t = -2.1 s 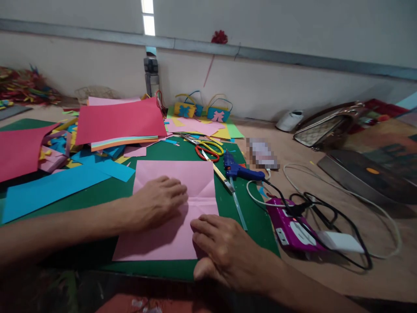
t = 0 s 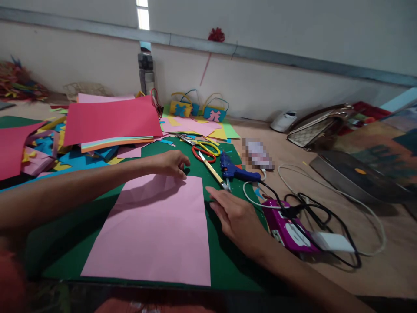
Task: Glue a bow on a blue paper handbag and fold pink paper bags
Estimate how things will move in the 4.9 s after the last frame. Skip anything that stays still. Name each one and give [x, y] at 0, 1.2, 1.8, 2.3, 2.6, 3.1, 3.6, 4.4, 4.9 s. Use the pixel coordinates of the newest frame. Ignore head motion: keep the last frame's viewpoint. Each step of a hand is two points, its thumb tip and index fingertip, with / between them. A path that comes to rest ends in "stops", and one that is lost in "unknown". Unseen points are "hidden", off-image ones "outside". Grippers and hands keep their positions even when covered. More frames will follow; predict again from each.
creased pink paper sheet: [158, 221] [142, 234] [139, 236] [166, 218] [168, 218] [169, 219] [167, 214] [165, 221] [166, 223]
left hand: [186, 180]/[189, 170] [178, 184]/[178, 184] [179, 194]/[185, 185] [185, 172]/[175, 171] [183, 171]/[172, 169] [181, 176]/[180, 174] [177, 168]/[175, 170] [174, 169]/[176, 176] [174, 168]/[177, 176]
right hand: [214, 203]/[202, 190] [201, 198]/[203, 177] [189, 198]/[186, 181] [200, 185]/[204, 169] [199, 198]/[208, 170] [210, 203]/[205, 177] [219, 230]/[217, 183] [206, 233]/[197, 229] [198, 201]/[182, 188]

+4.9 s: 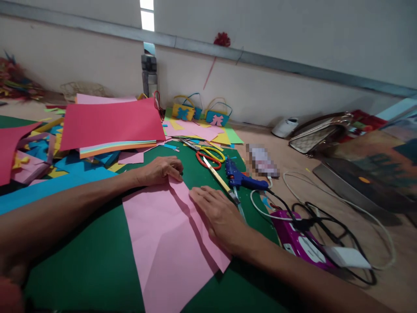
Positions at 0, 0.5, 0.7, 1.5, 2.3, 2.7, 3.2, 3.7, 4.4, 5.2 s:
creased pink paper sheet: [171, 237] [171, 234] [171, 233] [164, 241] [154, 236] [162, 236] [163, 239] [169, 240] [170, 247] [171, 247]
left hand: [178, 175]/[181, 184] [176, 173]/[177, 180] [176, 167]/[179, 172] [182, 179]/[180, 181] [158, 186]/[153, 190] [164, 191]/[162, 196] [174, 197]/[176, 192] [191, 193]/[190, 196] [186, 192]/[190, 199] [187, 195]/[190, 199]
right hand: [205, 212]/[188, 198] [208, 217]/[187, 202] [207, 217]/[187, 202] [206, 239]/[194, 230] [187, 247]/[190, 230] [190, 241]/[194, 234] [194, 233]/[198, 238] [210, 209]/[201, 209] [200, 206]/[196, 210] [209, 197]/[199, 199]

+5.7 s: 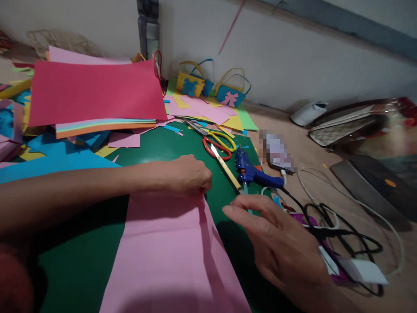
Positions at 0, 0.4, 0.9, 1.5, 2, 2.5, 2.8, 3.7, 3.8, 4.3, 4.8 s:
creased pink paper sheet: [171, 256] [176, 250] [172, 248] [173, 235] [174, 234] [176, 229] [176, 225] [174, 226] [174, 228] [175, 230] [175, 236]
left hand: [192, 188]/[197, 196] [197, 190]/[199, 191] [192, 190]/[197, 194] [191, 188]/[196, 197] [188, 191]/[196, 200] [184, 193]/[180, 201] [181, 190]/[188, 188] [186, 196]/[199, 193] [188, 200]/[199, 199] [195, 204]/[197, 204] [203, 203]/[201, 202]
right hand: [253, 224]/[222, 210] [227, 215]/[212, 196] [221, 207]/[210, 199] [217, 214]/[211, 215] [218, 211]/[211, 215] [217, 212]/[212, 217] [217, 214]/[211, 218] [216, 211]/[210, 213] [217, 210]/[209, 214] [216, 206]/[206, 214] [216, 201]/[212, 210]

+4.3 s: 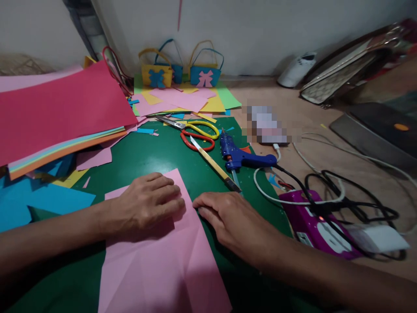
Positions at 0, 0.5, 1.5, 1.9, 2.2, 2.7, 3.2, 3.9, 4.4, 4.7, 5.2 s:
creased pink paper sheet: [158, 245] [159, 251] [186, 213] [197, 189] [185, 190] [157, 196] [154, 200] [155, 198] [154, 203] [149, 205] [154, 200]
left hand: [176, 210]/[180, 208] [184, 207]/[185, 205] [151, 180]/[161, 158] [152, 202]/[148, 173] [144, 207]/[143, 176] [147, 212]/[158, 201] [145, 226]/[149, 221] [141, 215]/[151, 214] [133, 202]/[157, 203] [134, 197]/[153, 192] [137, 212]/[150, 208]
right hand: [202, 205]/[194, 216] [202, 199]/[199, 211] [208, 224]/[197, 193] [160, 272]/[166, 227] [176, 228]/[174, 234] [179, 220]/[192, 239] [179, 224]/[191, 241] [186, 228]/[195, 243] [184, 221]/[196, 241] [183, 218]/[194, 237] [178, 225]/[196, 237]

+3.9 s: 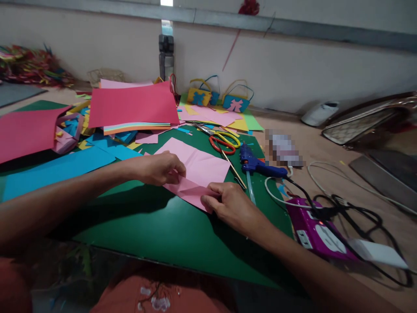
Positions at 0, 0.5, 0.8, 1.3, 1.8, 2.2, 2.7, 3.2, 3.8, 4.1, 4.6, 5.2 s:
creased pink paper sheet: [189, 170] [189, 172] [185, 172] [188, 171] [188, 169] [190, 170] [184, 168] [182, 168] [180, 167] [178, 168] [190, 169] [189, 170]
left hand: [176, 180]/[181, 183] [174, 168]/[189, 175] [178, 162]/[190, 165] [174, 176]/[182, 178] [174, 180]/[179, 183] [177, 177]/[187, 178] [180, 176]/[190, 175] [179, 178]/[190, 177] [179, 189]/[186, 186] [185, 225]/[182, 203] [181, 217]/[183, 201] [182, 217]/[184, 200]
right hand: [207, 197]/[212, 208] [207, 190]/[214, 205] [207, 188]/[212, 202] [202, 192]/[214, 203] [201, 191]/[202, 197] [199, 193]/[202, 185] [198, 196]/[197, 200] [196, 193]/[190, 181] [193, 187]/[191, 157] [194, 193]/[190, 158] [196, 195]/[193, 162] [191, 180]/[188, 157]

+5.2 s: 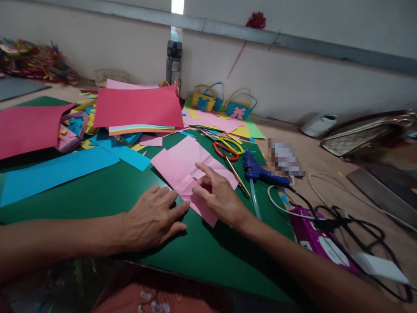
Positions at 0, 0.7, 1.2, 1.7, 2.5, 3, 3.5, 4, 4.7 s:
left hand: [185, 224]/[187, 205] [184, 222]/[180, 206] [184, 222]/[181, 207] [184, 222]/[180, 207] [184, 221]/[182, 205] [183, 221]/[178, 206] [183, 220]/[175, 208] [183, 223]/[183, 207] [184, 231]/[182, 213]
right hand: [195, 186]/[192, 162] [190, 188]/[186, 165] [189, 189]/[182, 167] [188, 191]/[183, 167] [192, 191]/[185, 170] [191, 191]/[185, 173] [192, 192]/[185, 174] [195, 189]/[186, 171] [197, 193]/[189, 170]

